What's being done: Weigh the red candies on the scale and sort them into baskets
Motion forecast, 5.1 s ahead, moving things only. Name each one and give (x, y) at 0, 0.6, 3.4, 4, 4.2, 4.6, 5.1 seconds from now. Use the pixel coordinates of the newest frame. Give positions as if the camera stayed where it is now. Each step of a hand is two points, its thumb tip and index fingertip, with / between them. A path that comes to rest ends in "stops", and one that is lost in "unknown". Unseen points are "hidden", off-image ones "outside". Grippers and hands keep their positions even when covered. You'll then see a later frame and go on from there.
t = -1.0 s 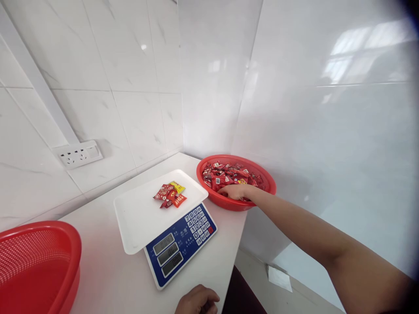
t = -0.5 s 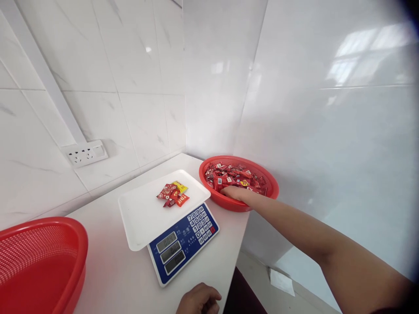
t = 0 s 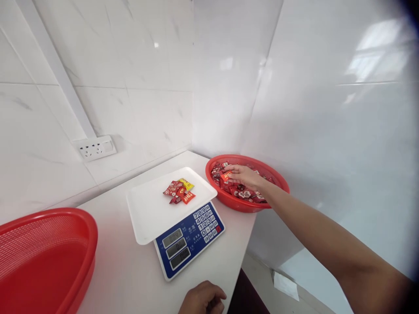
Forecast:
small orange-red candy: (226, 177) (197, 190) stops
handful of red candies: (178, 193) (178, 193) (202, 187) (198, 187) (200, 188) (204, 187) (206, 187)
right hand: (228, 176)/(223, 171) (220, 192)/(215, 181) unknown

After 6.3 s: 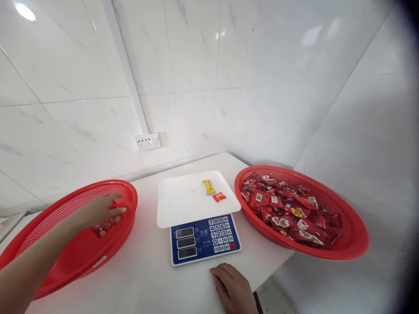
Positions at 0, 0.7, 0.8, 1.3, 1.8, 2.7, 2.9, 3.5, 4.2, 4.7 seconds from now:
yellow candy: (209, 187) (213, 185) (214, 184) (200, 189) (115, 227) stops
handful of red candies: (107, 223) (90, 261) stops
red candy with white logo: hidden hidden hidden hidden hidden (289, 196) (288, 186) (206, 181) (206, 182) (209, 180)
left hand: (125, 202)/(123, 197) (215, 191)/(218, 184) (217, 191)/(218, 184) (203, 196)/(205, 186) (170, 246)/(168, 233) (217, 300)/(223, 299) (216, 301)/(223, 300) (213, 309)/(224, 301) stops
right hand: (217, 277)/(209, 274) (219, 279)/(210, 277) (219, 279)/(210, 277) (220, 281)/(211, 279) (224, 279)/(216, 273) (294, 206)/(289, 198) (290, 194)/(289, 187) (205, 189)/(207, 183) (212, 191)/(208, 184) (205, 188)/(206, 180)

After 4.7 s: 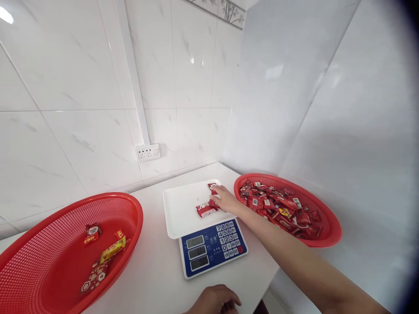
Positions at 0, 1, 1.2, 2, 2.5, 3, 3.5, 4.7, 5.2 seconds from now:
red candy with white logo: (213, 188) (198, 196) stops
large red candy packet: hidden hidden hidden hidden hidden hidden hidden (280, 212) (216, 192)
right hand: (211, 195)/(210, 188) (237, 192)/(233, 182) (273, 211)/(267, 203) (280, 201)/(273, 202) (267, 226)/(264, 216) (270, 226)/(262, 216) (280, 216)/(272, 209) (281, 217)/(277, 211) (222, 188)/(222, 185)

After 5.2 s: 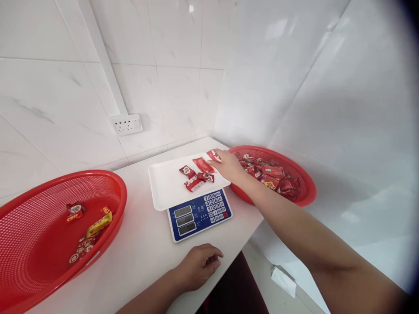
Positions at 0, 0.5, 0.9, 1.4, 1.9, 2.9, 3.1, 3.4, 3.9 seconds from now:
large red candy packet: (204, 165) (196, 172) stops
small red candy: (214, 156) (213, 246) (213, 248) (209, 244) (180, 186) (181, 182) stops
red candy with white label: hidden (220, 252) (224, 251) (225, 257) (230, 256) (228, 256) (224, 253) (223, 247) (220, 257)
left hand: (219, 263)/(225, 258) (217, 251)/(219, 242) (217, 248)/(214, 249) (215, 245)/(211, 248) (183, 187)/(182, 183) (219, 248)/(214, 254) (229, 268)/(222, 260) (223, 256)/(223, 256) (222, 255)/(219, 260)
right hand: (209, 160)/(209, 157) (211, 258)/(205, 226) (216, 254)/(213, 251) (213, 246)/(217, 256) (225, 232)/(218, 232) (224, 235)/(218, 232) (229, 232)/(223, 229) (226, 233)/(220, 230) (220, 243)/(231, 257)

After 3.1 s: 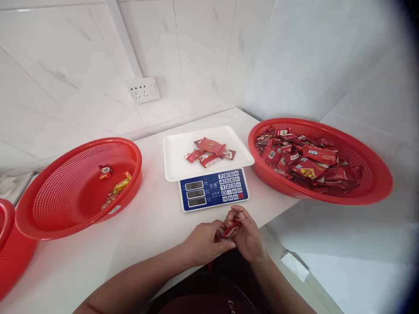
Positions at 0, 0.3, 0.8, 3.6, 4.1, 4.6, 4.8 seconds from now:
red candy with white label: (230, 230) (231, 226) (226, 233) (224, 228) (222, 228) stops
red plastic basket: (80, 188) (80, 188) (80, 188) hidden hidden hidden outside
red plastic basket: (10, 244) (10, 244) (10, 244) (10, 244) (10, 244) (10, 244) (85, 168)
left hand: (234, 245)/(228, 236) (229, 234)/(229, 233) (227, 232)/(224, 236) unknown
right hand: (240, 213)/(234, 208) (236, 213)/(230, 209) (228, 221)/(238, 236) (225, 221)/(228, 230) (222, 222)/(228, 232) (219, 225)/(226, 234) (218, 225)/(226, 234)

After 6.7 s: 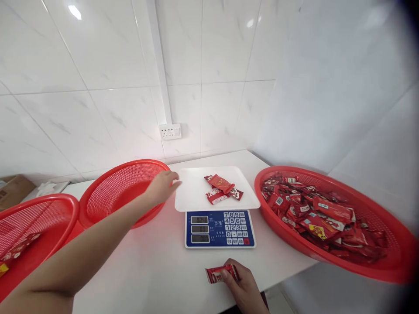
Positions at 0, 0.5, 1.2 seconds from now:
small red candy: (171, 191) (155, 195) hidden
left hand: (181, 182)/(180, 183) (216, 203)/(220, 191) (181, 185)/(184, 178)

